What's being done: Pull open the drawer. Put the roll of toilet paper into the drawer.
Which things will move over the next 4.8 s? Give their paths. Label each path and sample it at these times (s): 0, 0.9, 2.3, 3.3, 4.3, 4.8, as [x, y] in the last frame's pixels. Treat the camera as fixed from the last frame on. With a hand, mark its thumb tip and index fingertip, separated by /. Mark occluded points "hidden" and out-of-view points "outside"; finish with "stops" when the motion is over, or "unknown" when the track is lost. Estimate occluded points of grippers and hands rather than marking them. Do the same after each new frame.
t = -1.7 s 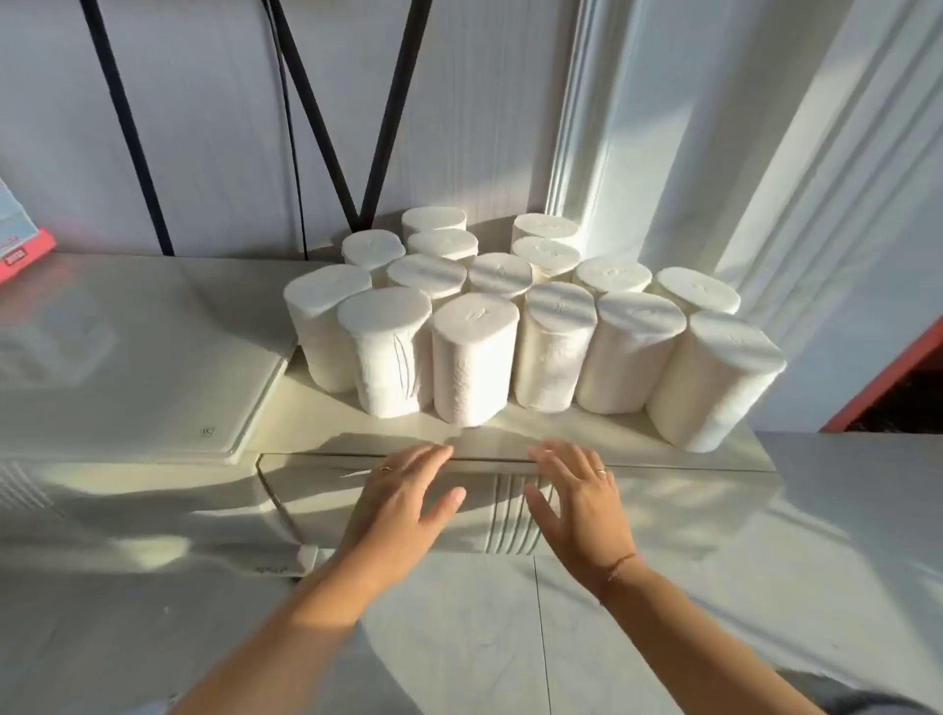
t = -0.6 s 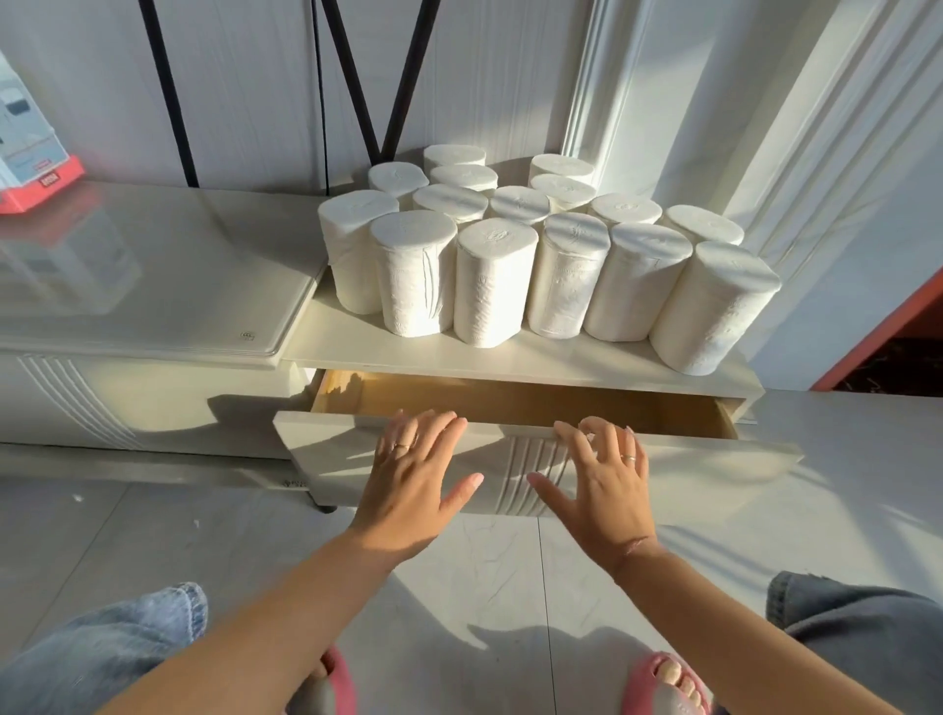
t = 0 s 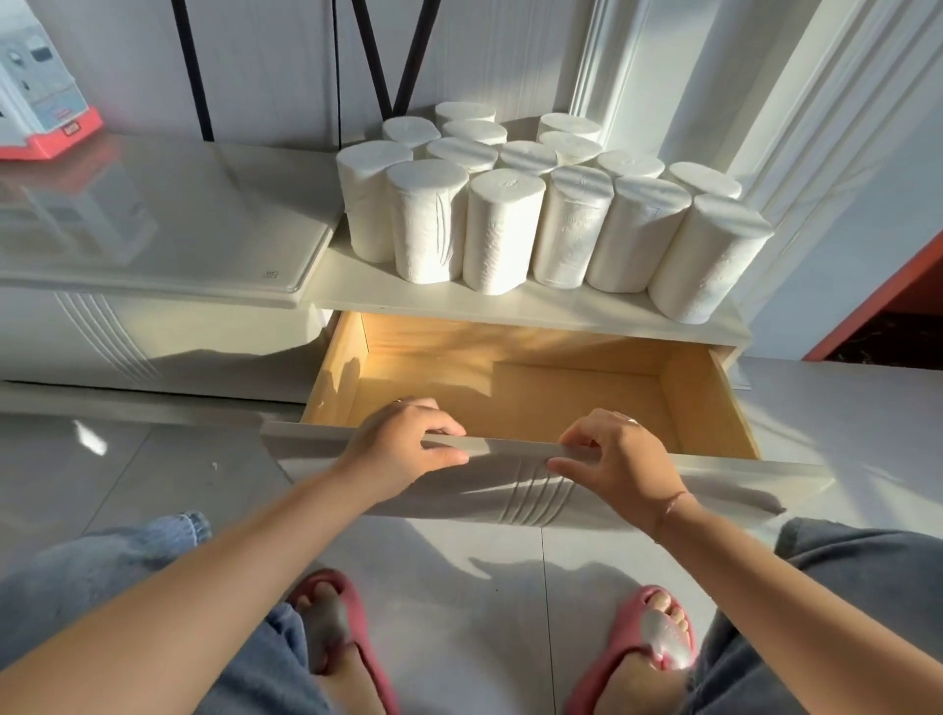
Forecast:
wooden drawer with cream front: [533, 420] [533, 457] [513, 433] stops
white toilet paper roll: [501, 231] [501, 231] [471, 296] [386, 375] [378, 380] [379, 363]
left hand: [468, 449]/[463, 432] [470, 538]/[460, 520] [374, 370]/[334, 317] [365, 352]/[340, 323] [356, 360]/[342, 330] [360, 357]/[344, 319]
right hand: [547, 461]/[563, 450] [543, 534]/[562, 511] [430, 303]/[494, 230] [373, 404]/[406, 345] [373, 389]/[407, 344] [381, 350]/[415, 309]

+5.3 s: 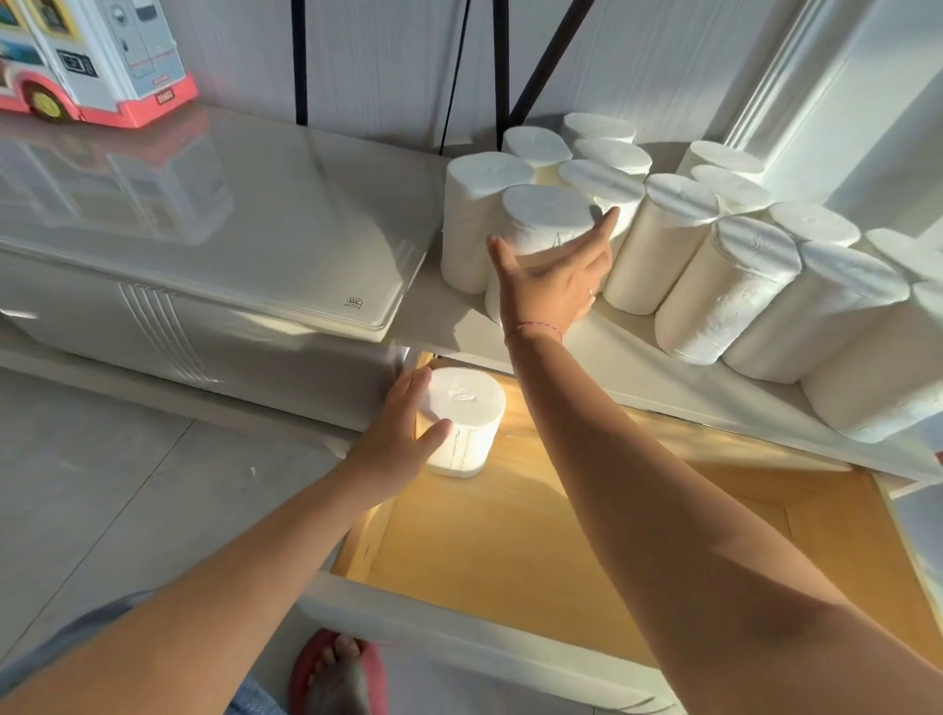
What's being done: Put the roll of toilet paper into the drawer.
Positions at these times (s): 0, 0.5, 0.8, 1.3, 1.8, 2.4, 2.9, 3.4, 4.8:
white toilet paper roll: [539, 248] [556, 392] [542, 471] [524, 507] [445, 482] [450, 491] stops
white toilet paper roll: [476, 218] [476, 218] [476, 218] [476, 218] [476, 218] [476, 218] [479, 214] [505, 282] [517, 575]
left hand: [450, 414]/[431, 360] [445, 419]/[433, 357] [452, 419]/[430, 366] [448, 415]/[434, 366] [458, 424]/[434, 365] [451, 427]/[438, 357] [458, 424]/[433, 361] [455, 424]/[432, 349] [462, 437]/[432, 363]
right hand: [491, 236]/[611, 210] [526, 424]/[603, 323] [515, 492]/[568, 413] [531, 486]/[534, 494] [455, 466]/[465, 478] [484, 338]/[533, 305] [448, 230]/[521, 195] [474, 307]/[536, 255] [522, 567]/[530, 551]

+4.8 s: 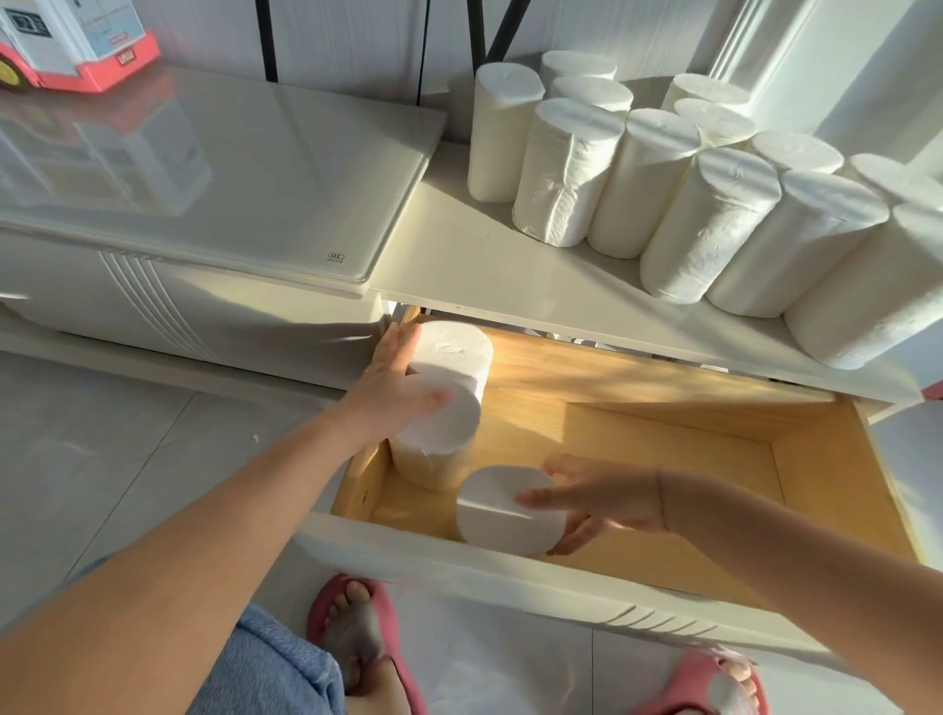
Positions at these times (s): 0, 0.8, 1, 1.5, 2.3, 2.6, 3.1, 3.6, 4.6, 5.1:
white toilet paper roll: [510, 510] [422, 497] stops
white toilet paper roll: [709, 226] [709, 226] [709, 226] [676, 224] [577, 410] [563, 416] [569, 424] [538, 388] [540, 380] [540, 380]
left hand: [451, 386]/[419, 317] [462, 379]/[441, 318] [489, 391]/[473, 336] [495, 394]/[483, 333] [488, 393]/[481, 339] [487, 392]/[480, 338] [492, 395]/[482, 341] [491, 393]/[487, 339] [497, 402]/[503, 347] [497, 400]/[502, 343]
right hand: [514, 502]/[522, 490] [534, 348]/[553, 351] [663, 277]/[706, 254] [676, 249]/[702, 245] [557, 451]/[591, 361] [539, 453]/[581, 378] [583, 410]/[576, 415] [533, 374]/[540, 394] [599, 200]/[654, 186] [609, 198]/[647, 193]

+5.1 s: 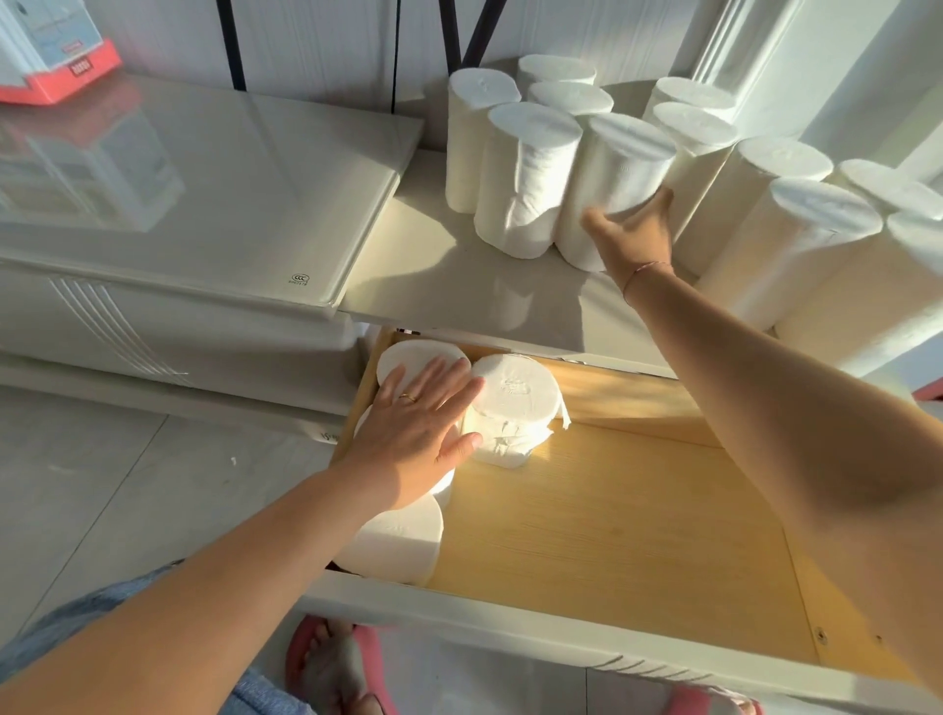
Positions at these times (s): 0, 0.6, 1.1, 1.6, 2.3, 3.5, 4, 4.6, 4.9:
white toilet paper roll: [614, 189] [604, 254] [623, 476] [612, 476] [505, 483] [551, 501] stops
white toilet paper roll: [872, 295] [872, 295] [872, 295] [872, 295] [872, 295] [887, 299] [673, 454] [634, 482] [613, 538]
left hand: [476, 426]/[480, 364] [476, 425]/[478, 363] [478, 427]/[480, 368] [484, 428]/[481, 367] [490, 444]/[484, 367] [575, 434]/[564, 375] [579, 442]/[563, 372] [547, 440]/[538, 372] [538, 456]/[528, 375]
right hand: [590, 208]/[630, 202] [578, 255]/[618, 208] [621, 497]/[603, 410] [622, 446]/[601, 438] [509, 463]/[512, 475] [853, 305]/[933, 302] [676, 510]/[668, 413] [680, 479]/[630, 451] [638, 539]/[599, 524]

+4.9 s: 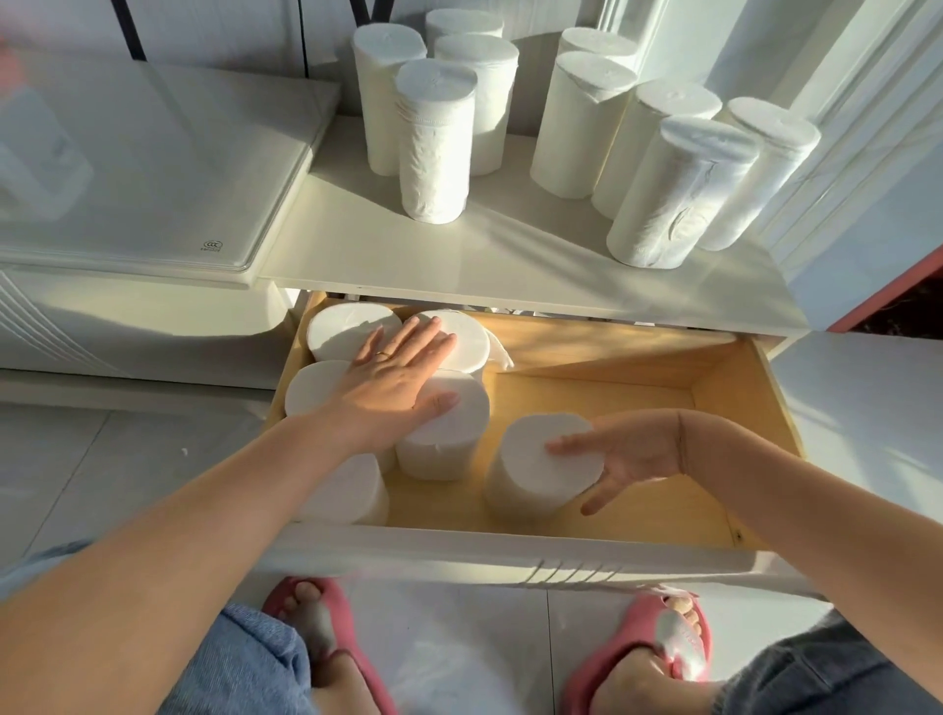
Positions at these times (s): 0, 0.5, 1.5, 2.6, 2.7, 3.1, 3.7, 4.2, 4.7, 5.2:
white toilet paper roll: [542, 466] [446, 488] [432, 486] stops
white toilet paper roll: [679, 193] [679, 193] [681, 187] [567, 391] [571, 396] [576, 406] [526, 369] [527, 359] stops
white toilet paper roll: [435, 141] [435, 141] [435, 141] [435, 141] [435, 141] [435, 141] [435, 141] [435, 141] [437, 137] [445, 165]
left hand: [460, 393]/[454, 325] [457, 387]/[451, 326] [465, 388]/[462, 326] [472, 390]/[467, 326] [471, 386]/[466, 326] [471, 393]/[465, 327] [472, 390]/[464, 327] [459, 375]/[448, 316] [450, 371]/[442, 311] [447, 371]/[439, 311]
right hand: [556, 458]/[535, 459] [449, 485]/[447, 494] [637, 192]/[750, 180] [551, 427]/[584, 351] [550, 429]/[589, 354] [593, 396]/[580, 403] [527, 354]/[527, 369] [528, 273]/[562, 265] [399, 148]/[474, 111] [415, 187]/[460, 139]

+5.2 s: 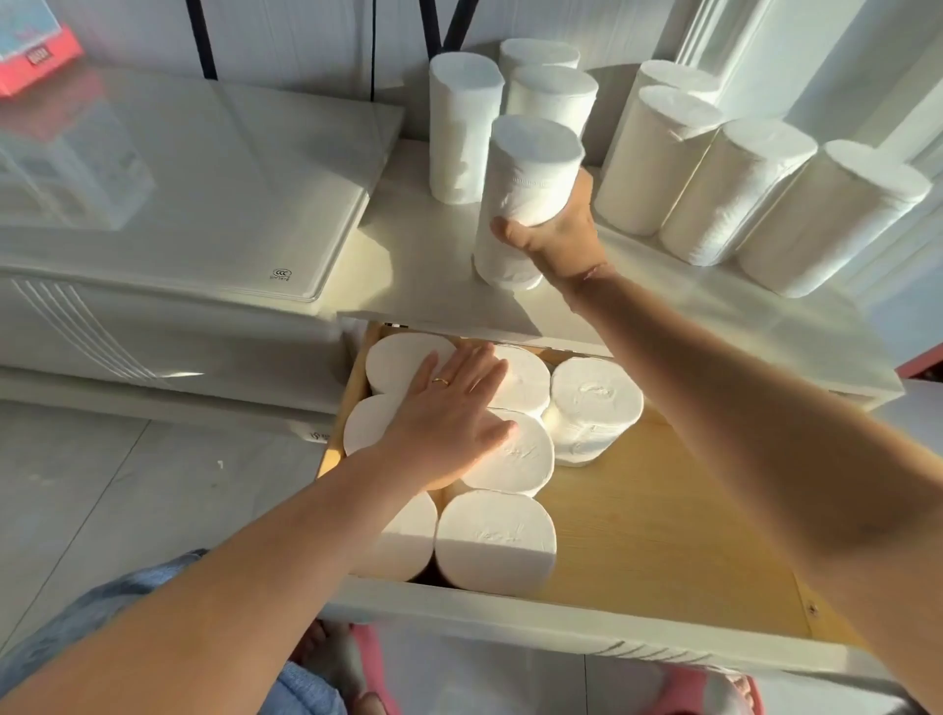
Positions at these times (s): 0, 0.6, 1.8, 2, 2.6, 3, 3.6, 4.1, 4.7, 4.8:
white toilet paper roll: [525, 200] [762, 431] [678, 451] [666, 468] [623, 485] [592, 476] [599, 471] stops
white toilet paper roll: [831, 218] [831, 218] [831, 218] [831, 218] [831, 218] [831, 218] [831, 218] [833, 221] [724, 457] [705, 463]
left hand: [511, 415]/[503, 349] [556, 440]/[553, 376] [567, 449]/[561, 379] [572, 459]/[562, 380] [569, 449]/[569, 385] [593, 485]/[574, 389] [595, 482]/[594, 388] [599, 454]/[592, 377] [604, 457]/[594, 381] [606, 459]/[594, 381]
right hand: [492, 223]/[537, 173] [732, 460]/[716, 377] [703, 417]/[692, 414] [698, 461]/[687, 475] [638, 478]/[626, 465] [600, 456]/[598, 464] [826, 248]/[898, 247] [802, 222]/[859, 212] [738, 508]/[705, 419] [716, 519]/[689, 428]

